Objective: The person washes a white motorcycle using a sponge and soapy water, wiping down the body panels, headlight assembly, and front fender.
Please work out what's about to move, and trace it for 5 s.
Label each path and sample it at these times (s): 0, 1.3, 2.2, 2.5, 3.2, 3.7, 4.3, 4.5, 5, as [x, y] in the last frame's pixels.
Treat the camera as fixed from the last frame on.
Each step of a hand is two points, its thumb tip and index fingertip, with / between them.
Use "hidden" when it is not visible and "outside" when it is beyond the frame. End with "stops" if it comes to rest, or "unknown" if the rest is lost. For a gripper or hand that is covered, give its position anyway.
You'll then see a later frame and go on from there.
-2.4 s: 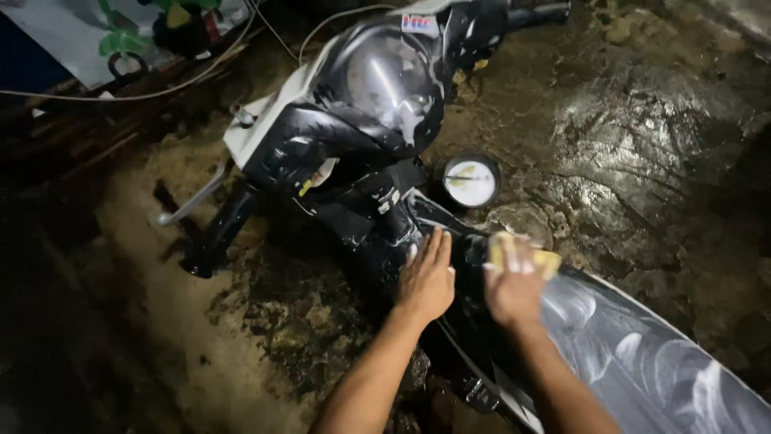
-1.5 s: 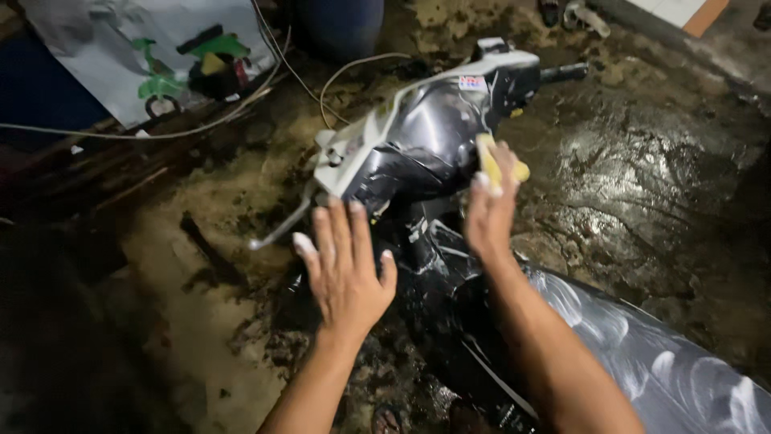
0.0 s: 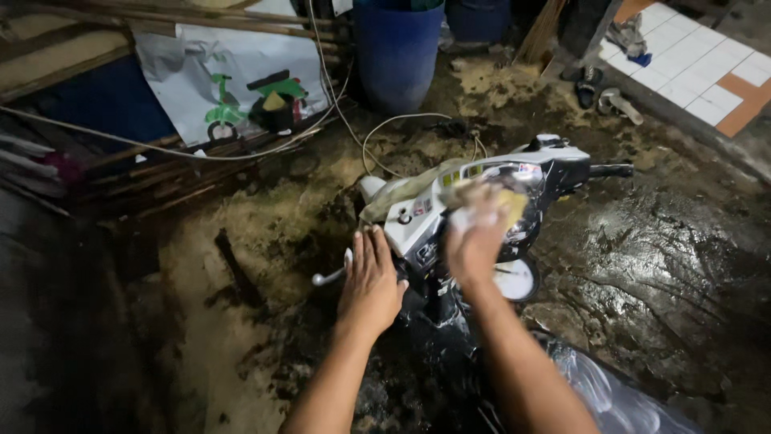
yellow sponge: [496, 205] [470, 221] [566, 166] [539, 172] [527, 174] [461, 206] [458, 225] [466, 213] [436, 233]
left hand: [404, 285]/[376, 229] [409, 285]/[372, 235] [411, 286]/[376, 231] [409, 285]/[376, 230] [411, 286]/[375, 231] [412, 285]/[370, 233] [376, 297]/[354, 262] [379, 298]/[356, 263] [367, 301]/[352, 263]
right hand: [443, 227]/[446, 199] [443, 250]/[449, 219] [535, 180]/[545, 148] [509, 191]/[517, 162] [505, 191]/[507, 157] [439, 226]/[439, 200] [431, 263]/[432, 224] [436, 235]/[445, 199] [422, 255]/[420, 234]

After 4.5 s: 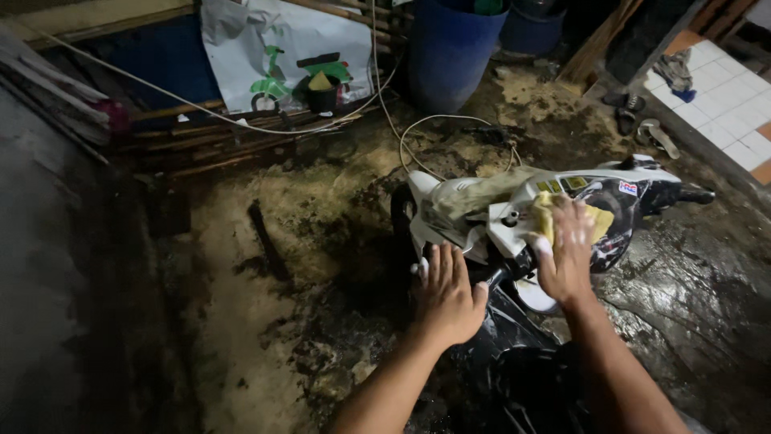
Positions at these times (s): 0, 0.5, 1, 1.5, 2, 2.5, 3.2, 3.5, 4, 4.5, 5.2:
yellow sponge: [570, 218] [540, 233] [539, 233] [543, 235] [558, 218] [527, 233] [546, 223] [568, 205] [574, 186] [581, 169] [561, 191]
left hand: [482, 287]/[455, 250] [477, 287]/[455, 249] [469, 289]/[447, 247] [468, 291]/[440, 248] [472, 288]/[434, 244] [467, 292]/[435, 241] [455, 303]/[426, 246] [463, 300]/[434, 237] [480, 280]/[457, 220] [490, 268]/[466, 210] [478, 258]/[477, 200]
right hand: [535, 235]/[545, 202] [524, 252]/[520, 232] [517, 259]/[512, 239] [523, 266]/[517, 242] [559, 235]/[546, 212] [513, 261]/[504, 239] [539, 248]/[545, 223] [558, 220]/[567, 197] [559, 207]/[565, 173] [558, 174]/[559, 163] [533, 201]/[552, 177]

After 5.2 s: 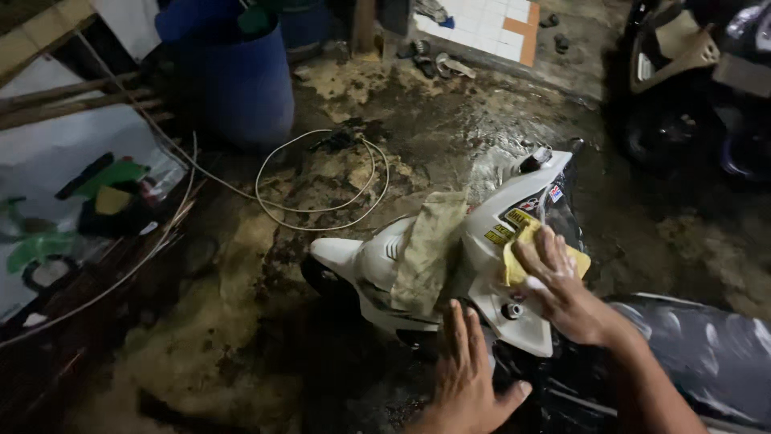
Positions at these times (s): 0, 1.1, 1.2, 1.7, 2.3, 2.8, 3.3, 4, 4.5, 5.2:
yellow sponge: [543, 256] [520, 208] [519, 205] [526, 209] [530, 214] [529, 212] [537, 227] [534, 224] [538, 219] [541, 193]
left hand: [528, 384]/[470, 312] [490, 329]/[462, 279] [484, 323]/[464, 278] [474, 301]/[472, 261] [471, 322]/[450, 309] [460, 305]/[458, 246] [466, 304]/[477, 252] [443, 266]/[472, 220] [457, 244]/[478, 212] [457, 242]/[479, 215]
right hand: [527, 282]/[518, 240] [489, 236]/[494, 197] [492, 222]/[501, 187] [505, 236]/[502, 200] [496, 242]/[498, 201] [493, 232]/[508, 202] [496, 249]/[509, 225] [476, 225]/[520, 202] [482, 214]/[523, 196] [486, 211]/[514, 191]

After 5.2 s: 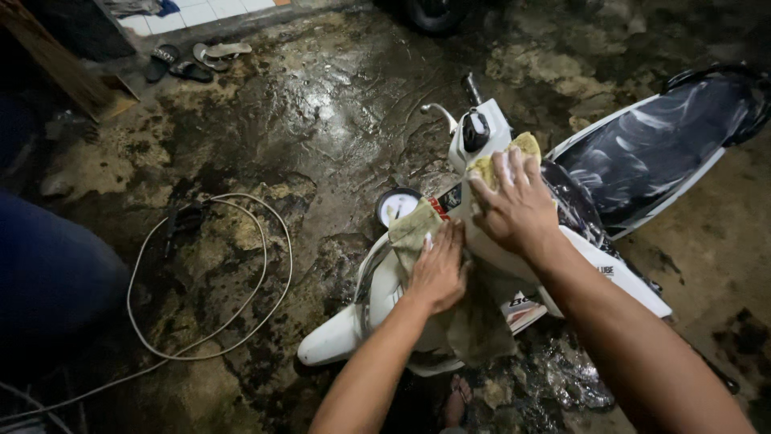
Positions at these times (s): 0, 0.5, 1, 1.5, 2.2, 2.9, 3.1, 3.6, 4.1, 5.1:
yellow sponge: [504, 166] [511, 156] [593, 240] [570, 261] [573, 255] [577, 250] [559, 273] [527, 168] [506, 195] [530, 254]
left hand: [469, 267]/[460, 225] [460, 265]/[457, 231] [471, 252]/[468, 213] [488, 234]/[480, 194] [487, 237]/[479, 197] [481, 242]/[478, 203] [477, 257]/[473, 217] [477, 287]/[462, 245] [465, 285]/[453, 252] [434, 310]/[415, 276]
right hand: [471, 220]/[472, 179] [482, 186]/[484, 164] [558, 248]/[571, 244] [534, 287]/[523, 252] [527, 271]/[521, 232] [515, 257]/[548, 210] [517, 301]/[513, 255] [483, 185]/[489, 148] [473, 230]/[473, 184] [493, 277]/[484, 238]

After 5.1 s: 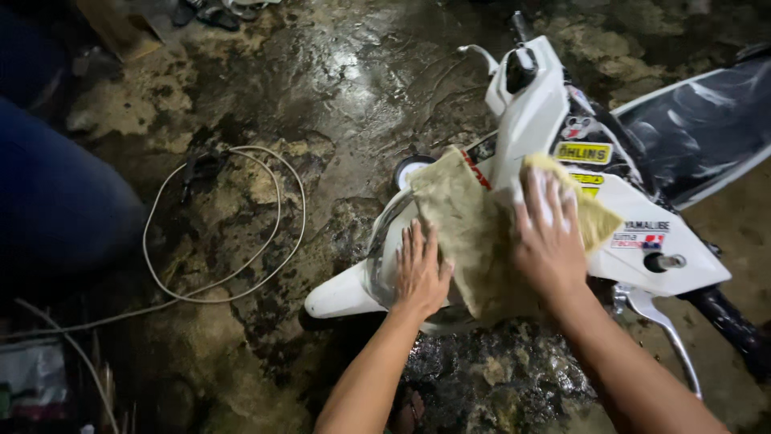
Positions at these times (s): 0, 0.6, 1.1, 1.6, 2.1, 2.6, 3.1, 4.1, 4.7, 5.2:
yellow sponge: [564, 205] [572, 181] [570, 162] [552, 164] [433, 248] [424, 270] [405, 258] [411, 279] [434, 275] [409, 283]
left hand: [449, 262]/[433, 225] [442, 278]/[421, 243] [441, 277]/[417, 242] [434, 289]/[415, 251] [391, 310]/[379, 274] [368, 323]/[363, 286] [356, 325]/[354, 289] [337, 324]/[332, 292] [357, 312]/[334, 288] [345, 308]/[331, 285]
right hand: [518, 228]/[515, 184] [524, 207]/[524, 156] [534, 189]/[525, 147] [508, 174]/[502, 138] [397, 260]/[400, 241] [407, 289]/[393, 264] [389, 283]/[373, 251] [390, 308]/[378, 276] [415, 303]/[418, 275] [401, 319]/[381, 282]

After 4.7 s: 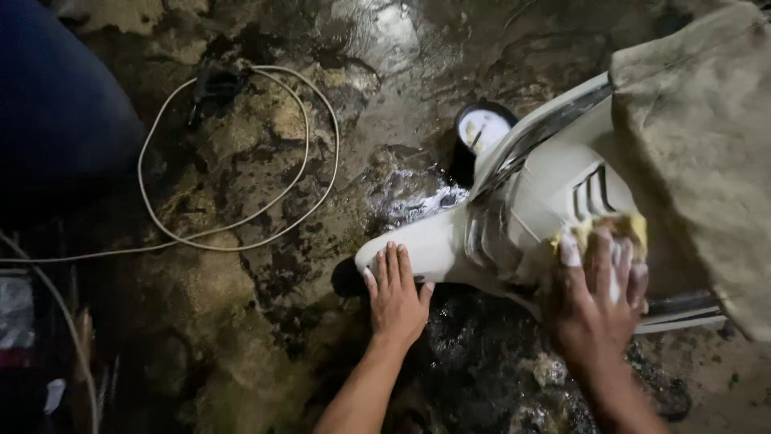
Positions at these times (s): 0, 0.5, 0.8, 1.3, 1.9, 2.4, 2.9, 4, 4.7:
yellow sponge: [600, 244] [532, 252] [526, 202] [481, 232] [407, 265] [409, 262] [427, 252] [406, 239] [411, 264]
left hand: [430, 283]/[400, 247] [414, 277]/[397, 242] [410, 281]/[395, 246] [401, 289]/[376, 250] [364, 277]/[367, 248] [357, 276]/[357, 248] [337, 270]/[354, 243] [315, 270]/[355, 239] [361, 260]/[365, 228]
right hand: [551, 283]/[570, 240] [506, 302]/[486, 245] [454, 237]/[497, 183] [435, 254]/[461, 232] [383, 283]/[392, 257] [399, 277]/[402, 264] [412, 266]/[420, 253] [373, 253]/[395, 225] [390, 277]/[390, 256]

